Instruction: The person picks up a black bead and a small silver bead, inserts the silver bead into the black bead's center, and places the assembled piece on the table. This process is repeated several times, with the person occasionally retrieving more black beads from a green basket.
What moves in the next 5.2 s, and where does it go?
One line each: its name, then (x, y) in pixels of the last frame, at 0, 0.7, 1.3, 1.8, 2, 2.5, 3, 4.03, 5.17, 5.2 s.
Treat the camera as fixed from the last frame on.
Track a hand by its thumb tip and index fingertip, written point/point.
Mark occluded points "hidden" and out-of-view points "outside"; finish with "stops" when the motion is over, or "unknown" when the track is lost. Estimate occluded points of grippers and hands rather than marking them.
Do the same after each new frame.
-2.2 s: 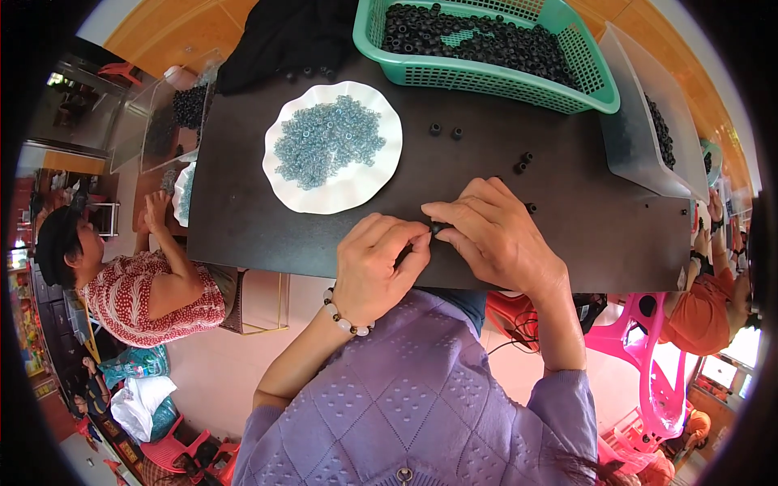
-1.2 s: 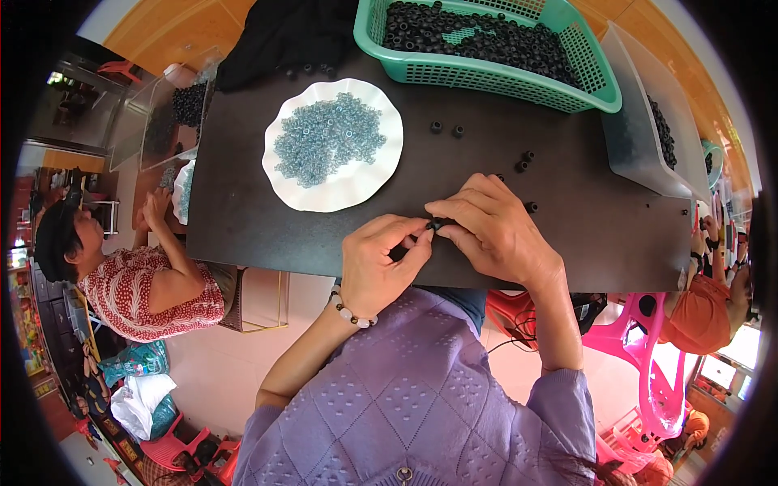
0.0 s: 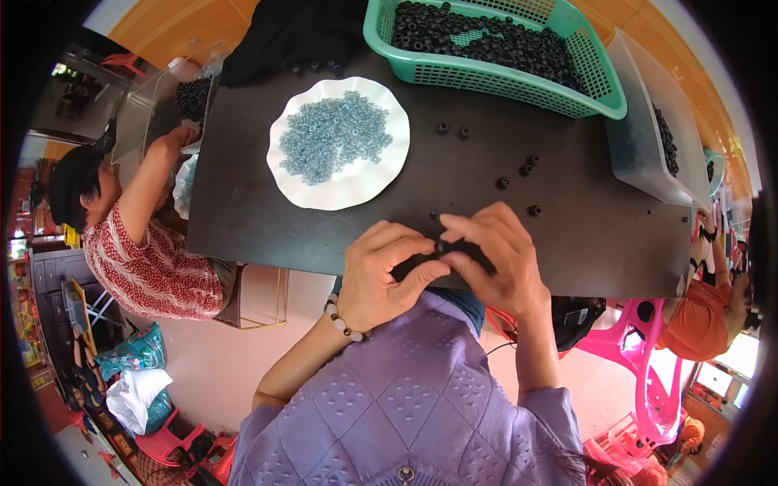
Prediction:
large black bead: (440, 247) hidden hidden (404, 227) (406, 230) (414, 230) (421, 246) (424, 242) (400, 249) (399, 251)
left hand: (442, 263)/(430, 247) (466, 326)/(464, 303) (436, 286)/(441, 258) (382, 221)/(413, 216) (385, 219)/(417, 220) (399, 221)/(426, 218) (425, 263)/(419, 230) (424, 252)/(419, 227) (403, 260)/(398, 242) (401, 261)/(398, 243)
right hand: (456, 254)/(453, 221) (471, 247)/(434, 238) (540, 319)/(524, 307) (478, 265)/(491, 234) (430, 258)/(429, 225) (426, 245)/(423, 219) (434, 258)/(436, 239) (434, 249)/(438, 235) (415, 253)/(408, 230) (412, 255)/(403, 231)

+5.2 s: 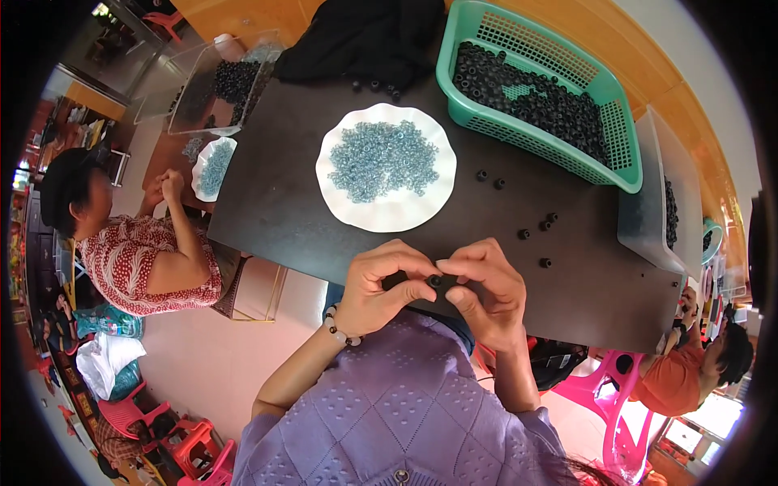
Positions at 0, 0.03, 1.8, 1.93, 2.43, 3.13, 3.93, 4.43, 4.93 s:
large black bead: (434, 281) (433, 282) (419, 263) (408, 259) (384, 225) (381, 171) (332, 197) (343, 207) (348, 210)
left hand: (434, 291)/(432, 274) (433, 291)/(432, 275) (411, 269)/(420, 263) (403, 266)/(413, 259) (374, 228)/(391, 223) (390, 179)/(384, 166) (330, 205)/(335, 195) (340, 214)/(345, 204) (345, 215)/(350, 206)
right hand: (447, 286)/(446, 266) (444, 288)/(442, 266) (424, 188)/(419, 176) (419, 189)/(411, 175) (415, 193)/(410, 182) (406, 184)/(406, 178) (397, 195)/(393, 191) (396, 192)/(392, 188) (410, 190)/(401, 186)

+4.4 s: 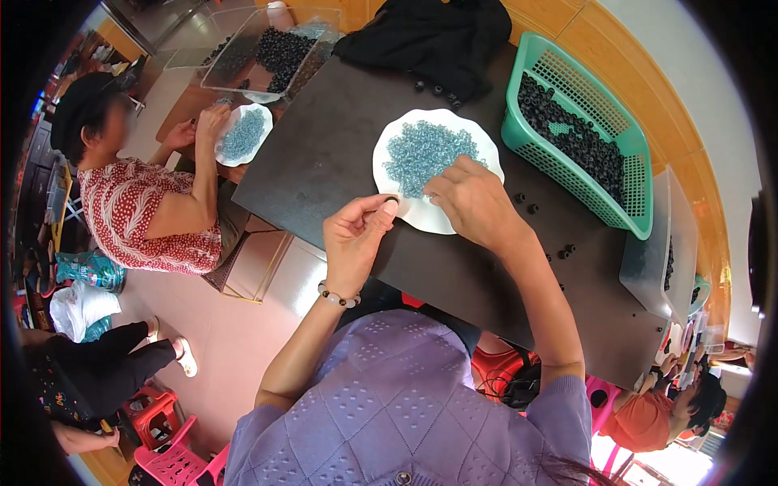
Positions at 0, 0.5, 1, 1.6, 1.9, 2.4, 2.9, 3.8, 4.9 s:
large black bead: (393, 200) (398, 205) (400, 203) (400, 218) (417, 228) (472, 256) (475, 267) (464, 272) (458, 275)
small silvery-blue bead: hidden hidden hidden hidden (442, 195) (476, 258) hidden hidden hidden
left hand: (390, 207)/(394, 198) (396, 210)/(399, 201) (398, 208)/(403, 202) (390, 221)/(406, 217) (403, 226)/(428, 230) (454, 247)/(467, 261) (464, 260)/(473, 273) (455, 268)/(468, 272) (449, 269)/(462, 274)
right hand: (444, 197)/(439, 193) (459, 199)/(451, 193) (457, 198)/(451, 192) (438, 199)/(439, 194) (453, 199)/(452, 192) (481, 266)/(485, 257) (482, 277)/(487, 268) (531, 260)/(530, 246) (490, 264)/(499, 262)

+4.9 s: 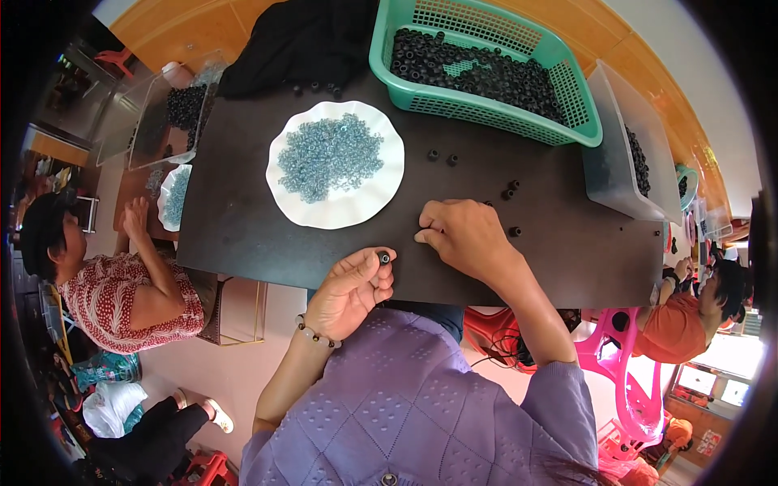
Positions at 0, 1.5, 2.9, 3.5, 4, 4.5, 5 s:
large black bead: (384, 258) (401, 271) (404, 296) (403, 307) (411, 313) (419, 333) (423, 307)
left hand: (371, 256)/(390, 255) (385, 270)/(405, 264) (382, 295)/(404, 302) (390, 301)/(403, 316) (395, 309)/(409, 318) (411, 336)/(414, 331) (407, 306)/(420, 306)
right hand: (424, 233)/(435, 227) (419, 282)/(418, 267) (409, 318)/(389, 285) (406, 328)/(392, 292) (409, 327)/(394, 300) (419, 336)/(400, 317) (417, 319)/(404, 290)

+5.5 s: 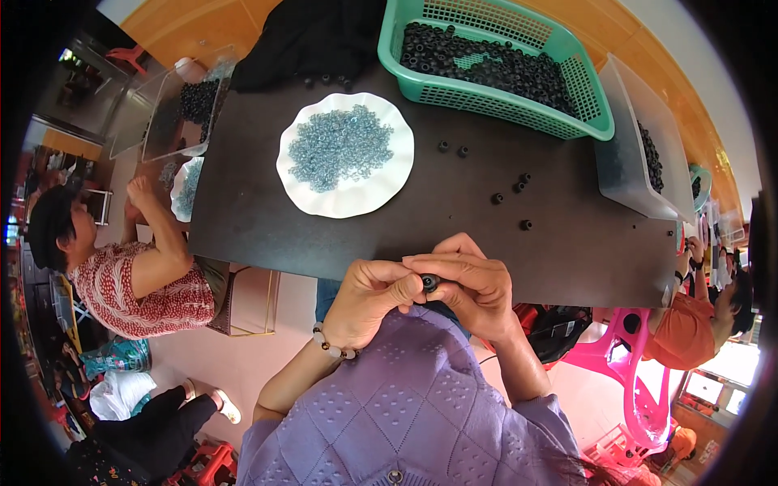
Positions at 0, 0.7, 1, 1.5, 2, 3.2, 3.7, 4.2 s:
left hand: (417, 280)/(426, 290) (408, 250)/(424, 254) (392, 239)/(410, 241) (394, 244)/(413, 247) (390, 251)/(410, 255) stops
right hand: (427, 298)/(417, 266) (508, 242)/(504, 222) (684, 167)/(686, 157) (656, 149)/(659, 155) (550, 64)/(551, 68) (491, 64)/(494, 60) (491, 71)/(498, 68) (489, 63)/(497, 63)

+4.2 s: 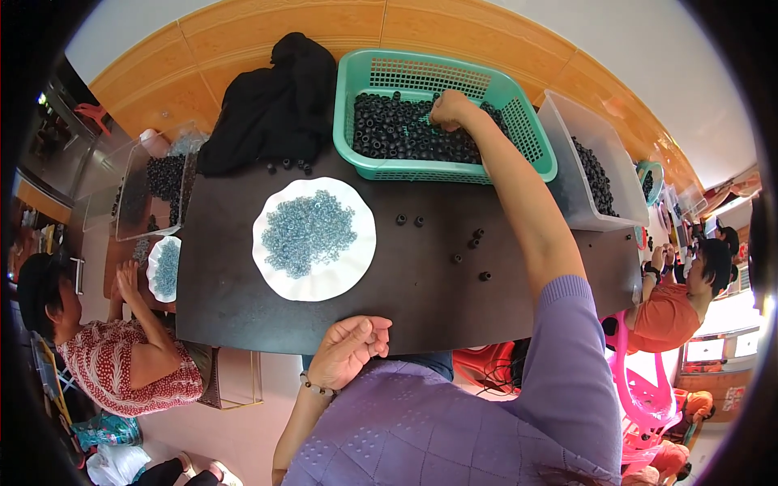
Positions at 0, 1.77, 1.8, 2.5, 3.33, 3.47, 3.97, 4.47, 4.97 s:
large black bead: (418, 221) (418, 221) (418, 221) (418, 221) (420, 220) (419, 229) (400, 320) (383, 333) (372, 333)
right hand: (434, 122)/(442, 121) (441, 199)/(443, 193) (436, 223)/(438, 214) (432, 279)/(431, 249) (426, 224)/(423, 209) (425, 237)/(419, 223) (409, 317)/(396, 308) (386, 340)/(387, 327) (378, 343)/(370, 326)

